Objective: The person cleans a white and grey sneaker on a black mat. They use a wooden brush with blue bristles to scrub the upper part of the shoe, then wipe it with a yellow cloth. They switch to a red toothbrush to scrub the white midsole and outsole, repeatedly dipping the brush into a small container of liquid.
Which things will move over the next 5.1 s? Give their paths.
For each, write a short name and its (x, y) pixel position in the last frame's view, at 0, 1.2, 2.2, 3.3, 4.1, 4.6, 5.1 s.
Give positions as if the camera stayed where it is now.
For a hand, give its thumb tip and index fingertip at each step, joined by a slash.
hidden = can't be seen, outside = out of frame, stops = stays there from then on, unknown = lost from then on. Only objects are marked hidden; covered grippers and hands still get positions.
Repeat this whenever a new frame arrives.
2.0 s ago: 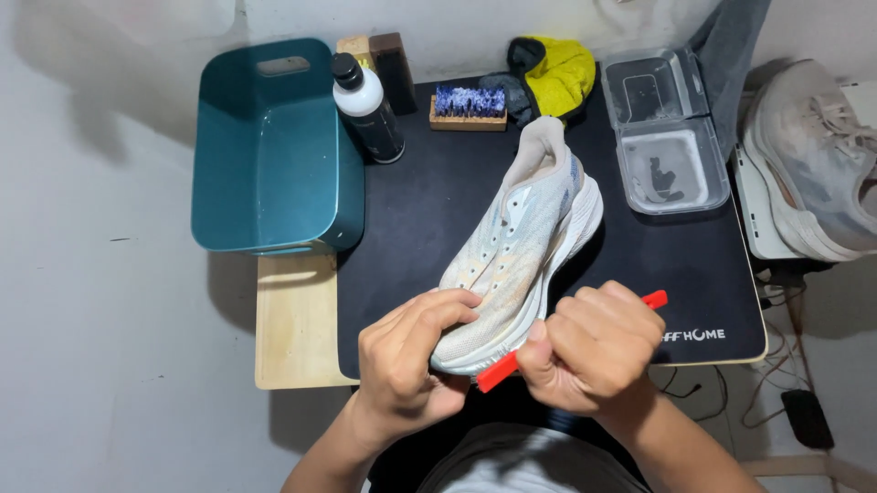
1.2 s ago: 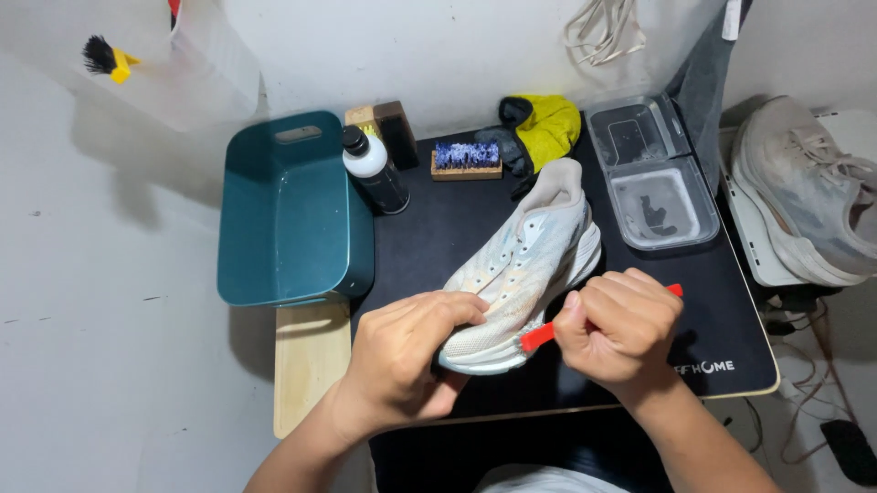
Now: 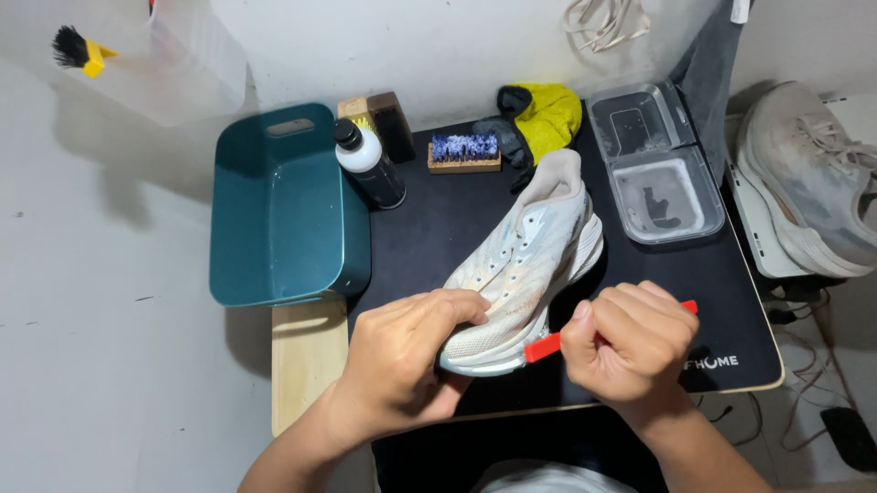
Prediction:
white and grey unlaced sneaker: (528, 270) (507, 268) (479, 268) (469, 262) (462, 288) (456, 276) (463, 278)
red toothbrush-style brush: (610, 330) (559, 330) (610, 323) (587, 315) stops
left hand: (452, 355)/(476, 318) (439, 353)/(448, 329) (446, 357)/(407, 319) (423, 356)/(407, 333) (414, 370)/(404, 339) (404, 357)/(399, 331) (412, 359)/(404, 332)
right hand: (590, 298)/(614, 354) (536, 304)/(567, 352) (577, 316)/(596, 328) (468, 311)/(459, 306) (402, 95)/(403, 96) (376, 92)/(385, 91) (557, 239)/(545, 233)

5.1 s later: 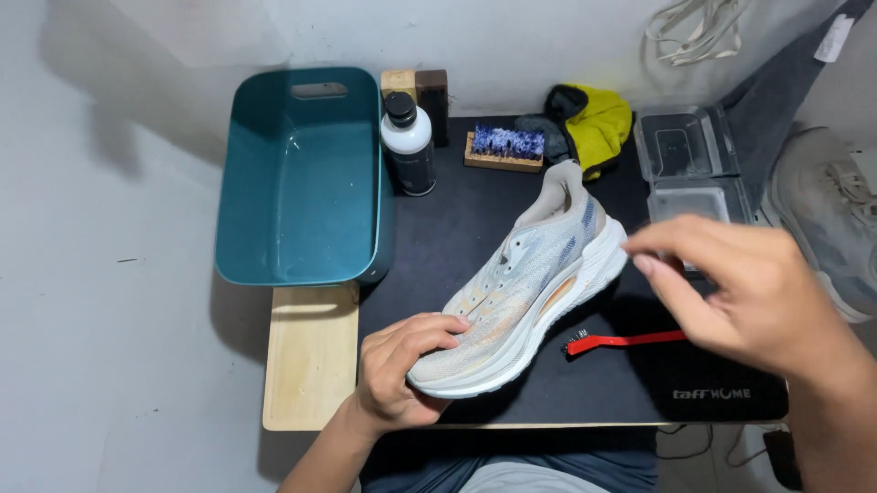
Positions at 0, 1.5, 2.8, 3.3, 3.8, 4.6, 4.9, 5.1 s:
red toothbrush-style brush: (637, 340) (772, 280) (760, 317) (560, 350) (552, 348) (569, 351) (568, 346) (598, 329)
right hand: (643, 263)/(629, 254) (783, 310)/(788, 277) (770, 336)/(742, 322) (585, 315)/(603, 343) (582, 311)/(599, 343) (589, 315)/(598, 347) (582, 308)/(595, 344) (614, 289)/(629, 327)

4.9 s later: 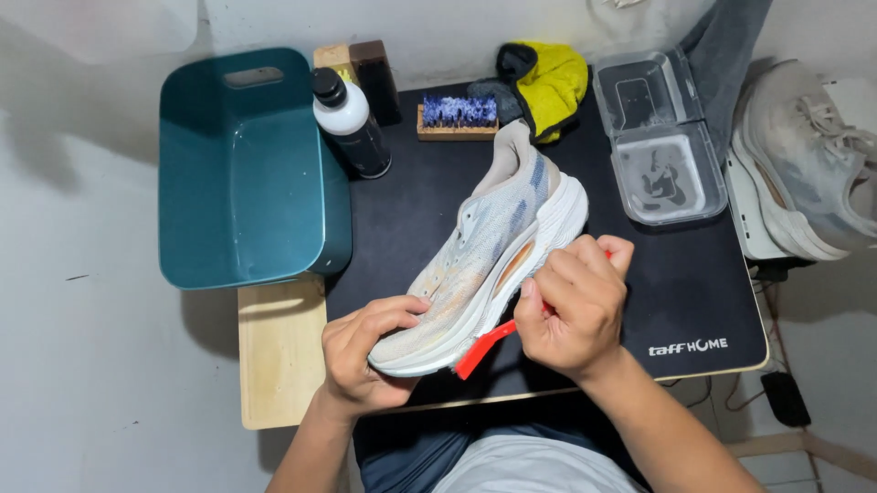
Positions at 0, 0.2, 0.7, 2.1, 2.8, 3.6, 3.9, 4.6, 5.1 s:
white and grey unlaced sneaker: (486, 260) (490, 261) (490, 261) (487, 257) (480, 260) (450, 288) stops
red toothbrush-style brush: (526, 318) (556, 297) (570, 288) (617, 261) (604, 255) (574, 227) (568, 229) (541, 262) (561, 242)
left hand: (423, 345)/(412, 322) (428, 349)/(414, 324) (429, 344)/(414, 321) (440, 343)/(413, 316) (441, 353)/(410, 319) (389, 374)/(364, 330) stops
right hand: (535, 277)/(553, 313) (568, 254)/(587, 292) (580, 254)/(593, 292) (646, 227)/(645, 276) (621, 214)/(637, 261) (577, 179)/(615, 215) (568, 177)/(610, 215) (520, 223)/(567, 246) (553, 195)/(588, 227)

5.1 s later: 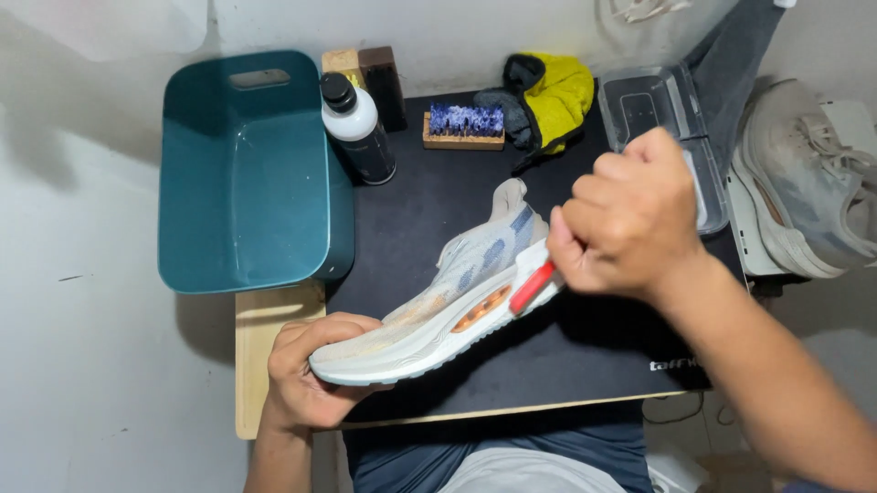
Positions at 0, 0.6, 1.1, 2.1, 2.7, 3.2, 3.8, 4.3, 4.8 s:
white and grey unlaced sneaker: (456, 299) (459, 300) (463, 297) (470, 302) (489, 305) (499, 314) (504, 320) (495, 320) (492, 310)
red toothbrush-style brush: (567, 253) (574, 246) (589, 228) (752, 217) (740, 233) (731, 235) (732, 245) (676, 321) (592, 326)
left hand: (397, 385)/(372, 338) (398, 390)/(369, 337) (401, 388)/(374, 344) (407, 393)/(381, 341) (429, 397)/(400, 347) (434, 403)/(406, 350) (380, 409)/(415, 367) (381, 404)/(410, 365) (398, 397)/(401, 376)
right hand: (561, 206)/(594, 239) (567, 200)/(601, 237) (585, 180)/(618, 219) (756, 228)/(755, 212) (751, 260)/(728, 214) (745, 254)/(723, 219) (741, 258)/(728, 239) (658, 288)/(679, 333) (567, 301)/(592, 345)

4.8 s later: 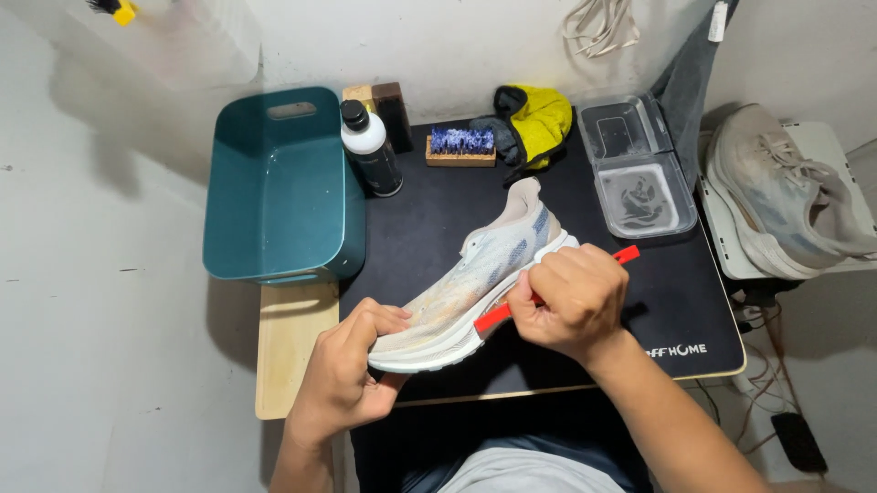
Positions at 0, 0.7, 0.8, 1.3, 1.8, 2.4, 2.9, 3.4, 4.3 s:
red toothbrush-style brush: (556, 289) (531, 275) (547, 250) (536, 252) (574, 225) (541, 263) (557, 247) (555, 257) (618, 216)
left hand: (397, 359)/(399, 335) (421, 353)/(402, 328) (424, 356)/(401, 329) (430, 359)/(401, 333) (432, 362)/(397, 339) (433, 362)/(415, 338) (427, 362)/(415, 343) (418, 363)/(416, 345) (427, 370)/(427, 350)
right hand: (535, 269)/(556, 305) (501, 259)/(530, 287) (515, 235)/(543, 263) (496, 235)/(531, 265) (534, 209)/(559, 241) (504, 250)/(537, 277) (520, 230)/(554, 262) (518, 244)/(550, 272) (578, 199)/(607, 236)

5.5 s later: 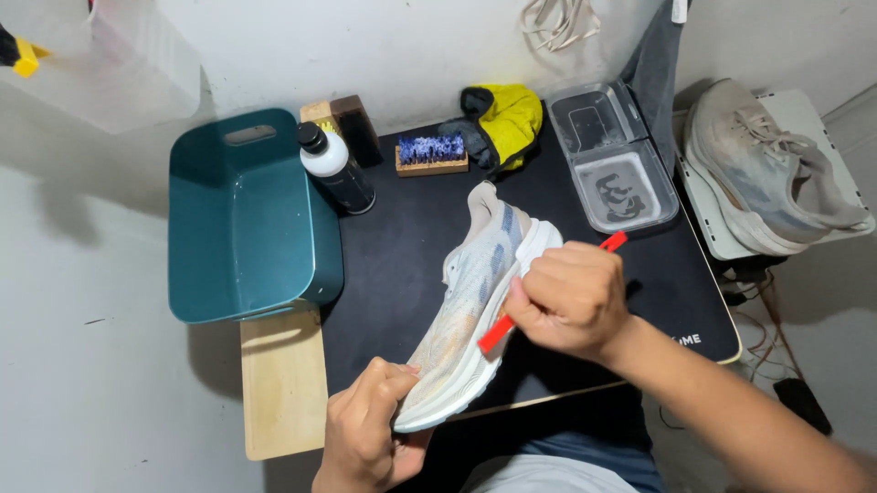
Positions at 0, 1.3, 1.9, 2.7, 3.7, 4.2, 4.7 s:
white and grey unlaced sneaker: (474, 312) (478, 316) (483, 314) (483, 312) (441, 301) (442, 315) (448, 315)
red toothbrush-style brush: (554, 292) (573, 278) (549, 319) (573, 306) (603, 310) (482, 357) (569, 334)
left hand: (418, 406)/(414, 382) (417, 411)/(419, 382) (417, 411)/(423, 382) (423, 414)/(422, 381) (402, 394)/(374, 353) (389, 399)/(372, 367) (393, 387)/(374, 360)
right hand: (514, 272)/(554, 309) (533, 259)/(565, 294) (510, 304)/(546, 329) (531, 285)/(567, 319) (605, 305)/(597, 315) (472, 325)/(508, 369) (565, 301)/(597, 354)

